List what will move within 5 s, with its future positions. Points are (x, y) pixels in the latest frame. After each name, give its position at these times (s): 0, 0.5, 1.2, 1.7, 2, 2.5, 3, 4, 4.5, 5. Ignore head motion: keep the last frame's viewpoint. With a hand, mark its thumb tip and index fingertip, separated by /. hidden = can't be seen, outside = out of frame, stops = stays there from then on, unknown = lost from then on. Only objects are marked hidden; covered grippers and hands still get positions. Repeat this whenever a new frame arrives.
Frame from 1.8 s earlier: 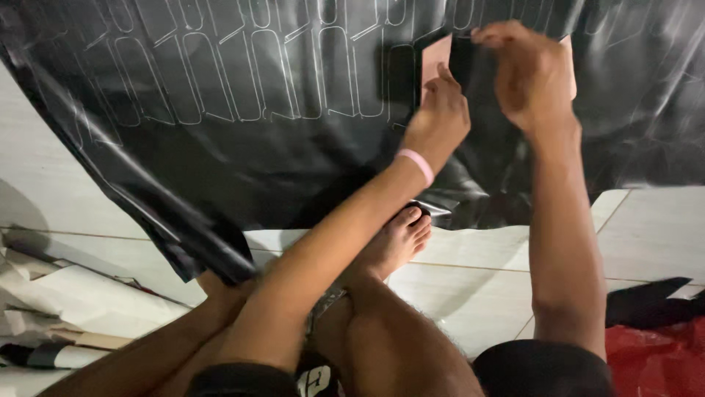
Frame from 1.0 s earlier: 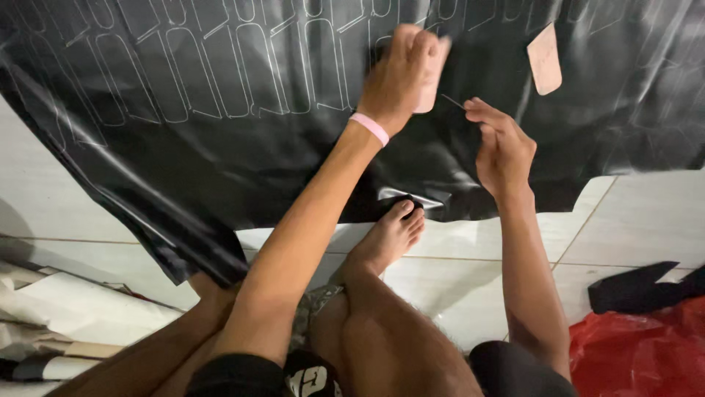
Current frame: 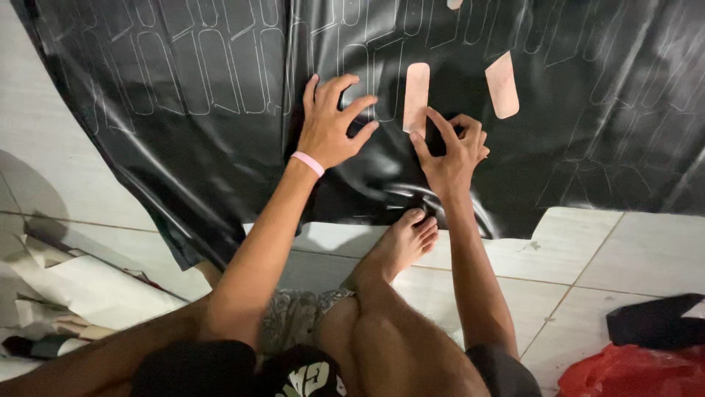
narrow pink template with slanted end: (415, 99) (412, 96) (417, 93) (424, 93) (424, 93) (423, 87) (423, 96) (460, 94) (449, 97) (450, 94)
thin marking pen: hidden hidden hidden hidden hidden (430, 58) (425, 146) hidden hidden hidden
left hand: (374, 126)/(374, 101) (384, 120)/(397, 99) (410, 123)/(401, 105) (417, 119)/(426, 97) (420, 120)/(434, 102) (430, 116)/(429, 101) (412, 108)/(419, 95) (457, 166)/(463, 136) (423, 120)/(435, 98) (422, 120)/(439, 95)
right hand: (412, 137)/(428, 112) (408, 134)/(426, 110) (412, 134)/(431, 109) (437, 126)/(424, 121) (441, 97)/(430, 92) (460, 81)/(441, 69) (450, 162)/(433, 142) (538, 129)/(558, 101) (440, 141)/(462, 107) (440, 135)/(462, 102)

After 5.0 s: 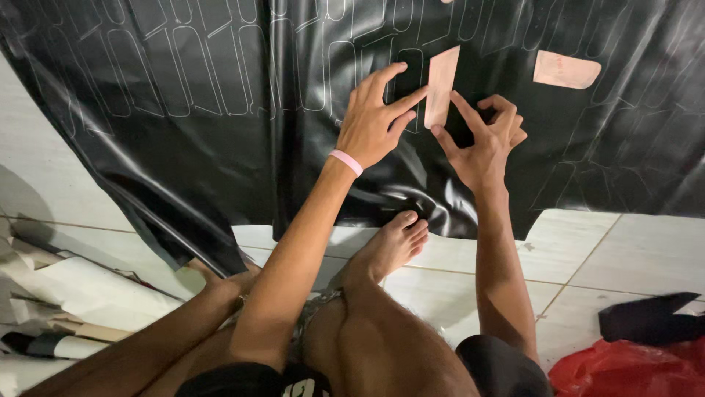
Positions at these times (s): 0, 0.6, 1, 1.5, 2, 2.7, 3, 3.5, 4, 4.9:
narrow pink template with slanted end: (441, 88) (439, 89) (441, 87) (438, 89) (439, 83) (438, 90) (462, 92) (467, 105) (464, 103) (462, 99)
thin marking pen: hidden hidden hidden (439, 58) (464, 53) (432, 136) (486, 123) hidden hidden hidden
left hand: (411, 116)/(428, 90) (423, 124)/(421, 96) (434, 121)/(447, 102) (426, 119)/(443, 96) (444, 114)/(447, 94) (430, 108)/(433, 95) (464, 93)/(448, 84) (430, 114)/(441, 95) (422, 119)/(450, 102) (466, 140)/(486, 111)
right hand: (431, 132)/(454, 96) (432, 132)/(455, 98) (452, 126)/(444, 113) (464, 69)/(453, 67) (506, 71)/(486, 66) (462, 150)/(447, 136) (513, 139)/(500, 138) (467, 147)/(481, 119) (461, 145)/(477, 116) (482, 145)/(465, 124)

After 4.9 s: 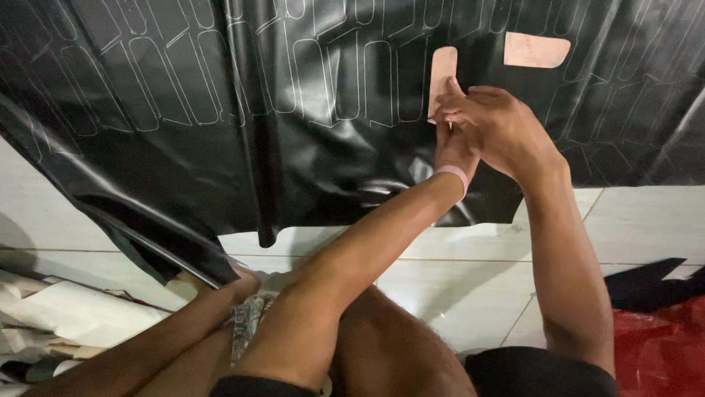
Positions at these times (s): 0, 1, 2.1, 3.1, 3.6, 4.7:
narrow pink template with slanted end: (442, 84) (444, 88) (491, 91) (410, 83) (408, 81) (405, 78)
wide pink template with rounded corner: (536, 51) (536, 51) (586, 55) (513, 56) stops
left hand: (449, 125)/(466, 94) (434, 101)/(439, 93) (420, 151)/(421, 95) (381, 115)/(391, 90) (378, 114)/(391, 88) (398, 107)/(413, 80)
right hand: (464, 130)/(445, 110) (482, 152)/(466, 139) (609, 62)/(636, 57) (409, 128)/(425, 87) (403, 123)/(422, 85) (486, 74)/(470, 60)

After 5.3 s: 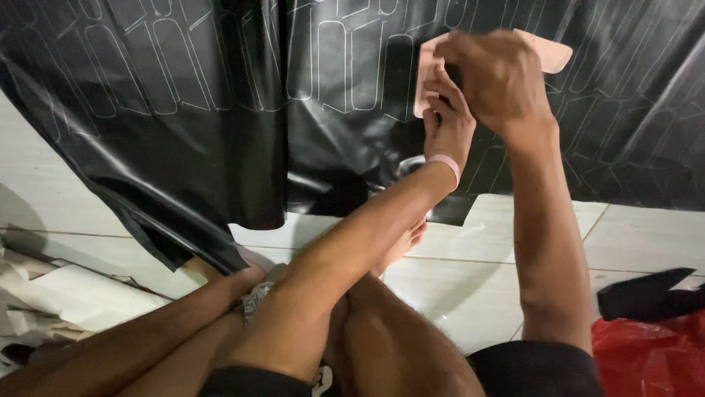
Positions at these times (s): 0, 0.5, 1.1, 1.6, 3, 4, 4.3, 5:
narrow pink template with slanted end: (427, 75) (430, 67) (430, 77) (468, 103) (457, 91) (455, 88) (452, 87) (456, 92)
thin marking pen: hidden (464, 39) (425, 124) hidden hidden hidden hidden (456, 138)
left hand: (421, 103)/(432, 77) (439, 98)/(440, 77) (422, 91)/(427, 77) (455, 130)/(463, 127) (425, 109)/(445, 88) (447, 116)/(465, 93) (445, 112)/(463, 97) (445, 104)/(447, 93)
right hand: (454, 72)/(446, 63) (506, 49)/(486, 46) (456, 146)/(439, 128) (503, 133)/(505, 127) (453, 134)/(471, 101) (472, 130)/(457, 119) (479, 93)/(474, 78) (480, 161)/(469, 143)

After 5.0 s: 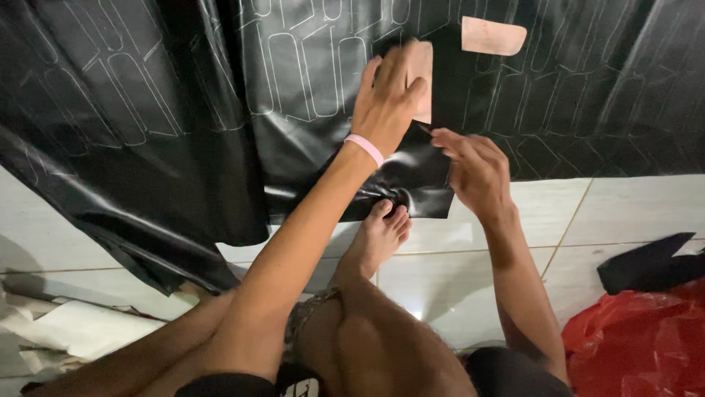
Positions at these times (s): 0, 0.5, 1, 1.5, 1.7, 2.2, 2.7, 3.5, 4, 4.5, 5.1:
narrow pink template with slanted end: (422, 83) (447, 48) (447, 81) (452, 80) (452, 80) (451, 77) (450, 77) (450, 72) (448, 71) (452, 74) (449, 78)
wide pink template with rounded corner: (492, 36) (492, 36) (492, 36) (584, 17) stops
thin marking pen: (425, 130) hidden hidden hidden hidden hidden hidden hidden hidden (447, 127) hidden
left hand: (412, 96)/(413, 85) (431, 77)/(440, 70) (431, 121)/(440, 91) (427, 111)/(438, 79) (415, 108)/(432, 82) (412, 109)/(437, 84) (427, 108)/(437, 84) (447, 109)/(466, 97) (456, 108)/(456, 80) (441, 93)/(446, 89) (434, 122)/(440, 105)
right hand: (453, 150)/(438, 133) (518, 117)/(503, 119) (463, 105)/(476, 71) (544, 45)/(576, 13) (441, 135)/(468, 93) (448, 121)/(465, 87) (448, 120)/(463, 87) (462, 87)/(457, 80) (529, 44)/(507, 36) (480, 141)/(464, 129) (510, 120)/(501, 115)

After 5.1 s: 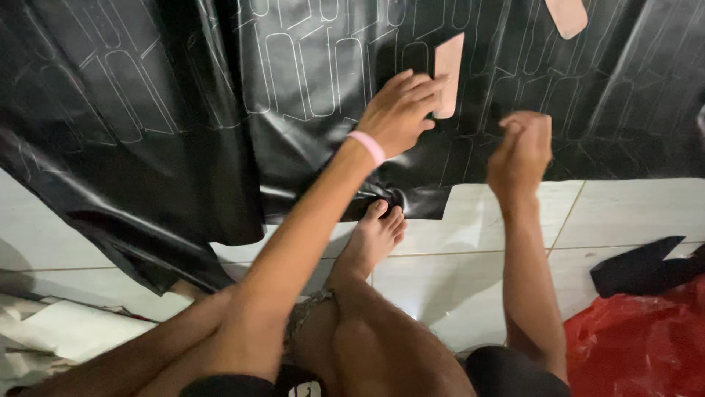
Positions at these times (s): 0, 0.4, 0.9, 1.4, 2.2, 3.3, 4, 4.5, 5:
narrow pink template with slanted end: (447, 76) (523, 56) (523, 56) (523, 56) (523, 56) (523, 56) (523, 56) hidden hidden
large black vinyl sheet with traced outlines: (229, 128) (229, 128) (195, 105) (191, 106) (184, 115) (307, 88) (310, 81) (259, 109) (57, 219)
left hand: (432, 123)/(438, 106) (96, 104)/(66, 102) (108, 119)/(80, 112) (179, 103)/(163, 84) (292, 100)/(289, 78) (285, 103)/(282, 83) (309, 87)/(303, 66) (78, 159)/(78, 151) (137, 265)/(133, 254)
right hand: (509, 121)/(500, 116) (552, 88)/(575, 54) (543, 101)/(561, 87) (532, 107)/(555, 93) (465, 118)/(471, 101) (489, 95)/(509, 75) (545, 45)/(576, 37) unknown

